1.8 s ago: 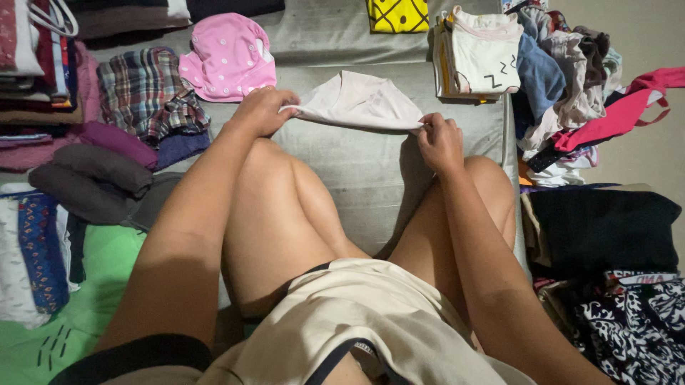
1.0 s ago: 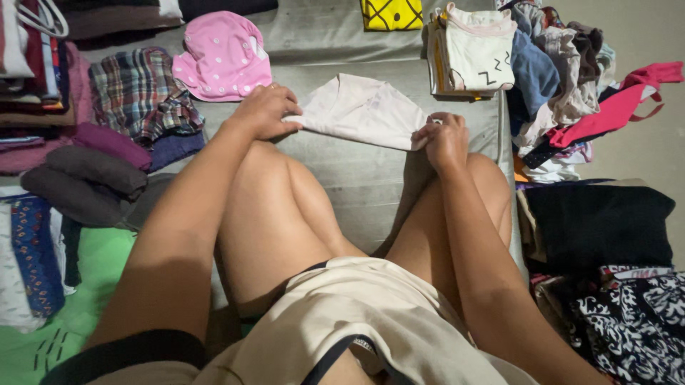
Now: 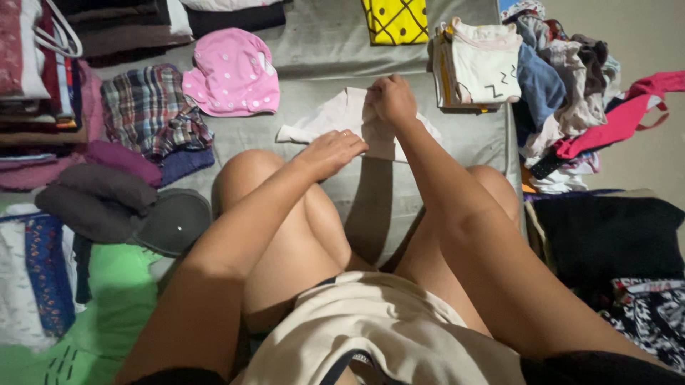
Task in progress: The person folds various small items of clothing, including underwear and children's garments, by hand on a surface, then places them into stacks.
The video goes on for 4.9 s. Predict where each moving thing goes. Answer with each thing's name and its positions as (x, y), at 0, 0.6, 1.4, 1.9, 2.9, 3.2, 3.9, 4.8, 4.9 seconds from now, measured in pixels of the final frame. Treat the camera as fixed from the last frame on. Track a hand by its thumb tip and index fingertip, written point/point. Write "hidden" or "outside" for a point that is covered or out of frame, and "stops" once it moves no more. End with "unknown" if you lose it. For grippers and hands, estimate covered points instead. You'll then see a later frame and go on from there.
left hand: (350, 158)/(364, 149) (323, 150)/(328, 131) (315, 133)/(324, 130) (312, 148)/(312, 153) (300, 116)/(305, 107) (325, 136)/(329, 129) (319, 117)/(311, 115) (348, 115)/(368, 118) (354, 117)/(371, 118)
right hand: (372, 97)/(375, 87) (379, 166)/(377, 153) (411, 153)/(402, 141) (404, 164)/(400, 149) (395, 147)/(396, 142) (396, 147)/(390, 138) (402, 140)/(405, 135) (413, 147)/(415, 144) (416, 143)/(426, 131)

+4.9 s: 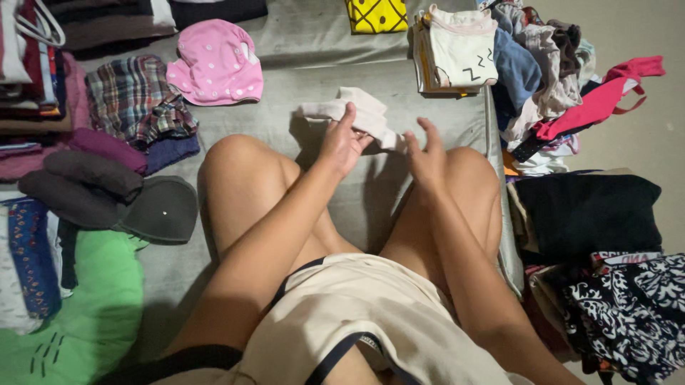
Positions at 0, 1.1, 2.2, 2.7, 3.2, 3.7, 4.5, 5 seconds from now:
pale pink seamless underwear: (355, 115) (358, 127) (352, 120) (356, 145) (354, 173) (359, 159) stops
left hand: (347, 106)/(364, 108) (336, 127)/(356, 122) (357, 143)/(360, 130) (361, 154)/(362, 147) (332, 179)/(350, 161) (340, 161)/(358, 141) (357, 179)/(365, 159) (346, 158)/(347, 138)
right hand: (409, 132)/(419, 120) (371, 137)/(361, 121) (377, 142)/(370, 127) (385, 137)/(378, 130) (370, 186)/(372, 169) (384, 162)/(382, 135) (373, 165)/(370, 146) (371, 172)/(365, 141)

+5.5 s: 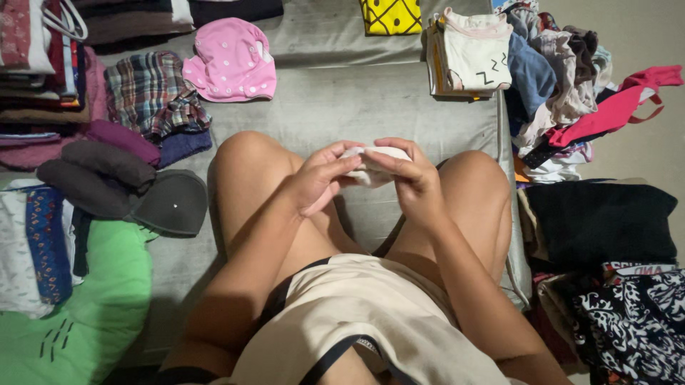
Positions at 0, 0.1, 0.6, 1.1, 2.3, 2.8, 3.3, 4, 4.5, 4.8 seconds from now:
pale pink seamless underwear: (374, 165) (366, 164) (379, 172) (353, 160) (242, 198) (215, 197) (222, 203) (179, 198) (61, 164) (64, 154)
left hand: (354, 156)/(366, 150) (352, 159)/(359, 146) (379, 190)/(379, 162) (339, 155)/(338, 137) (229, 207)/(206, 178) (202, 194)/(193, 195) (197, 204)/(222, 195) (179, 203)/(160, 185) (93, 166)/(34, 147) (98, 154)/(31, 147)
right hand: (393, 175)/(369, 152) (393, 185)/(378, 145) (399, 170)/(391, 150) (374, 168)/(402, 130) (253, 200)/(245, 189) (227, 219)/(216, 219) (256, 200)/(237, 209) (243, 218)/(193, 188) (111, 221)/(70, 186) (187, 203)/(140, 171)

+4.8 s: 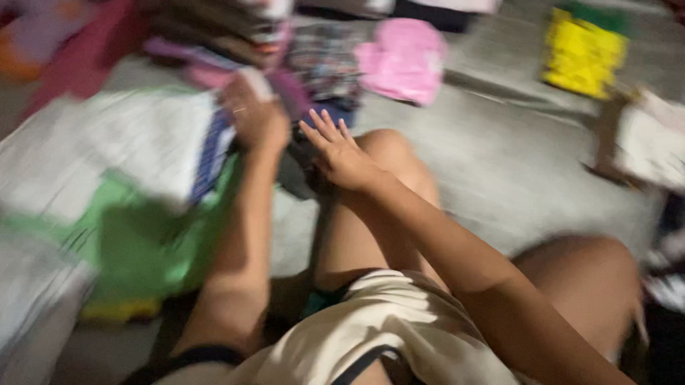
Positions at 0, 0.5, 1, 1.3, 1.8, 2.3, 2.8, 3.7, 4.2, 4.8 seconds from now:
pale pink seamless underwear: (255, 86) (293, 112) stops
white underwear with waistband: outside outside outside outside (637, 181) (633, 151) (555, 191) (550, 117) (560, 184) (584, 148)
taupe brown garment: hidden hidden hidden outside (682, 229) stops
left hand: (274, 95)/(236, 71) (543, 175)/(557, 150) (565, 208)/(578, 173) (606, 188)/(605, 174) (599, 140)/(591, 147) (586, 121)/(570, 100) (558, 176)/(589, 133) (481, 108)/(466, 84) (516, 174)/(504, 163) (498, 76)/(478, 56)
right hand: (321, 164)/(303, 122) (633, 195)/(648, 183) outside outside (657, 166)/outside (636, 173)/(650, 148) (615, 186)/(625, 167) (546, 181)/(556, 172) (639, 206)/(647, 200) (676, 157)/outside

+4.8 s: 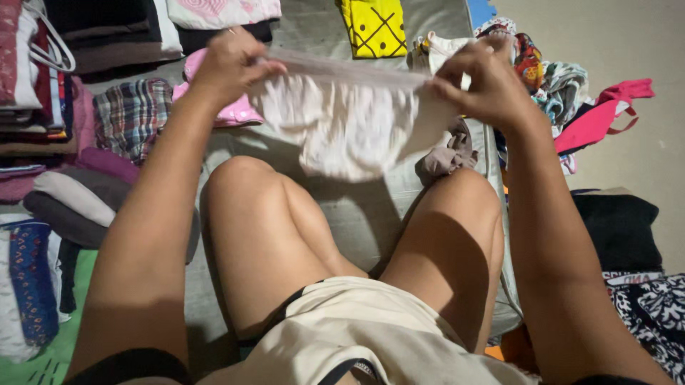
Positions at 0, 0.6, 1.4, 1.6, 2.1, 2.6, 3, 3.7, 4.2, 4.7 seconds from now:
white underwear with waistband: (348, 115) (349, 120) (350, 125) (350, 118) (351, 117) (351, 115) (351, 113) (348, 124) (342, 130) (352, 130)
left hand: (284, 72)/(259, 60) (286, 156)/(285, 151) (286, 155)/(292, 150) (286, 132)/(286, 123) (304, 144)/(311, 136) (306, 118)/(301, 114) (317, 142)/(328, 129) (303, 129)/(307, 130) (366, 163)/(363, 129) (365, 166)/(366, 129)
right hand: (435, 87)/(444, 84) (413, 173)/(402, 160) (408, 166)/(403, 159) (412, 145)/(417, 140) (384, 156)/(379, 146) (394, 131)/(400, 130) (384, 144)/(369, 124) (372, 139)/(377, 132) (365, 111)/(361, 90) (381, 92)/(383, 89)

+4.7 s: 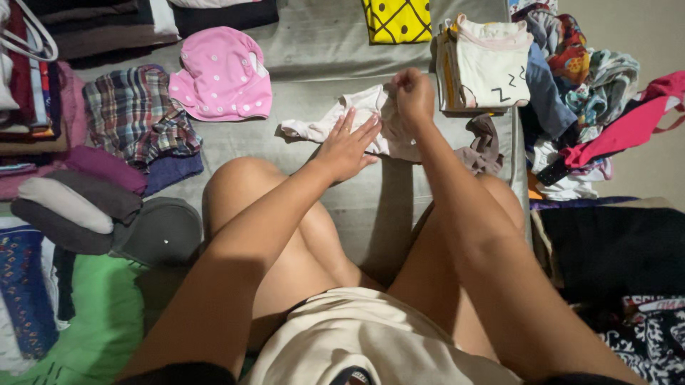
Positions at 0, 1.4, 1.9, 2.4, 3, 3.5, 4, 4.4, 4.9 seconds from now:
white underwear with waistband: (364, 123) (357, 110) (343, 111) (366, 124) (371, 142) (360, 148) (354, 137) (351, 136) (370, 169)
left hand: (376, 162)/(379, 123) (347, 112)/(342, 97) (337, 112)/(345, 105) (370, 130)/(366, 108) (349, 136)/(319, 119) (371, 165)/(351, 125) (369, 160)/(377, 152) (370, 159)/(360, 140) (366, 192)/(373, 167)
right hand: (396, 83)/(397, 79) (372, 123)/(372, 115) (371, 124)/(378, 105) (393, 142)/(376, 132) (363, 159)/(365, 141) (374, 149)/(373, 131) (377, 154)/(370, 131) (376, 145)/(384, 139) (374, 183)/(382, 165)

